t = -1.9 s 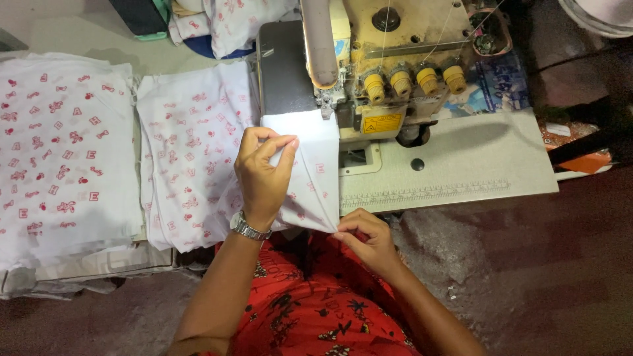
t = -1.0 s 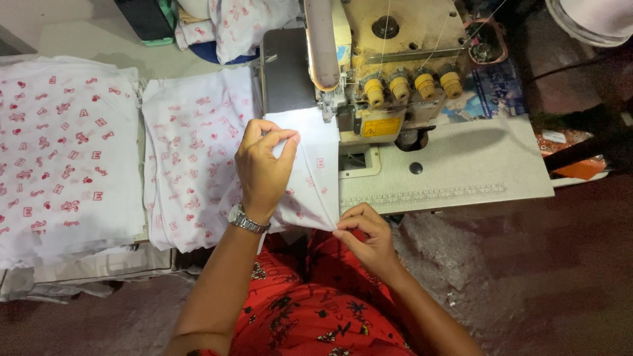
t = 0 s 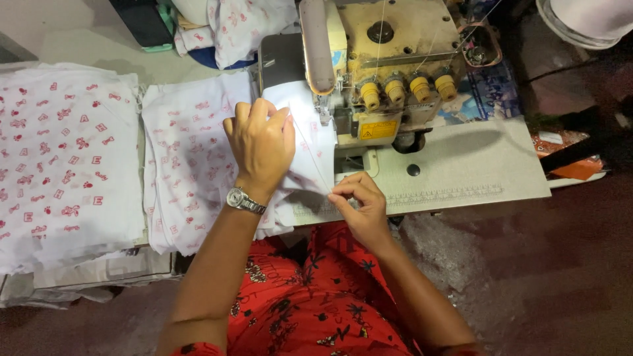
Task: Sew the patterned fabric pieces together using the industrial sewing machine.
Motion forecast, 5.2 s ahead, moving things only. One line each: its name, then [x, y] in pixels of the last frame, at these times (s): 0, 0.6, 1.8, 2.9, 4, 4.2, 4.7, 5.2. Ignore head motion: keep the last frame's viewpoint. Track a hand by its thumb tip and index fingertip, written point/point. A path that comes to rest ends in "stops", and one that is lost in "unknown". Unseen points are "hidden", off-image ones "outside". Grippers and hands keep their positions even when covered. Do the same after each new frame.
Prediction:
white fabric piece with red print: [300, 148] [298, 125] [284, 98] [255, 140] [331, 183] [305, 199] [219, 264] [105, 291]
left hand: [288, 118]/[285, 115] [286, 120]/[280, 101] [274, 87]/[261, 71] [236, 123]/[227, 104] [304, 205]/[302, 203] [251, 194]/[256, 188] [153, 281]/[177, 249] outside
right hand: [331, 195]/[332, 192] [330, 166]/[332, 163] [333, 166]/[333, 149] [310, 189]/[310, 159] [354, 147]/[349, 141] [338, 211]/[335, 211] [245, 248]/[253, 228] [251, 184]/[254, 181]

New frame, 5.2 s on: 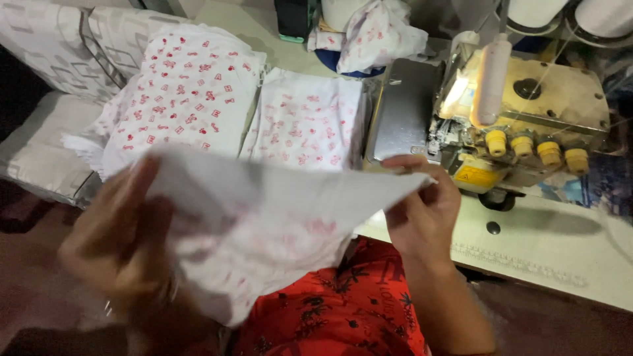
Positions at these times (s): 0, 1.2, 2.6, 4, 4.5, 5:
white fabric piece with red print: [267, 222] [300, 139] stops
white fabric piece with red print: [188, 97] [188, 97] [179, 96] [47, 96] [111, 88] [160, 82]
left hand: [163, 209]/[143, 159] [195, 175]/[203, 161] [189, 160]/[173, 135] outside unknown
right hand: [395, 181]/[402, 179] [263, 147]/[254, 140] [185, 142]/[184, 143] [204, 162]/[187, 139] [210, 166]/[187, 146] [212, 167]/[189, 146]

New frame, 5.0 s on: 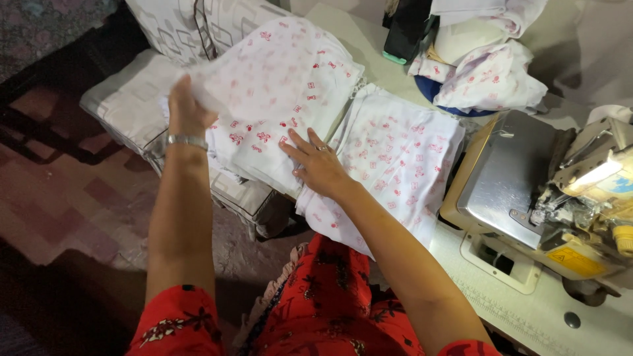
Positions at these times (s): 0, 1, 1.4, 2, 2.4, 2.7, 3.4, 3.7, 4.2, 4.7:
white fabric piece with red print: [259, 71] [273, 97] [272, 97] [270, 98] [268, 98] [270, 95] [271, 86] stops
left hand: [192, 63]/[194, 71] [267, 163]/[273, 163] [274, 169]/[275, 165] [265, 157]/[267, 156] [271, 164]/[274, 159] [265, 155]/[262, 152] [233, 127]/[231, 113] [259, 133]/[257, 112] [255, 132]/[257, 109] [247, 124]/[255, 120]
right hand: [296, 171]/[282, 146] [301, 163]/[291, 140] [304, 156]/[295, 142] [287, 159]/[282, 153] [281, 154]/[281, 155] [282, 156]/[283, 157] [275, 151]/[271, 151] [270, 138]/[269, 139] [270, 134]/[271, 133] [275, 145]/[274, 142]

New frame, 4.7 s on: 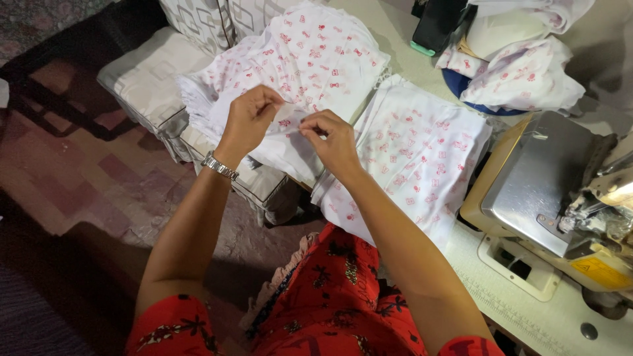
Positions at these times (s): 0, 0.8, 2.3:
left hand: [273, 107]/[282, 103] [284, 138]/[291, 136] [277, 108]/[277, 84]
right hand: [300, 130]/[300, 128] [309, 150]/[308, 149] [291, 118]/[290, 117]

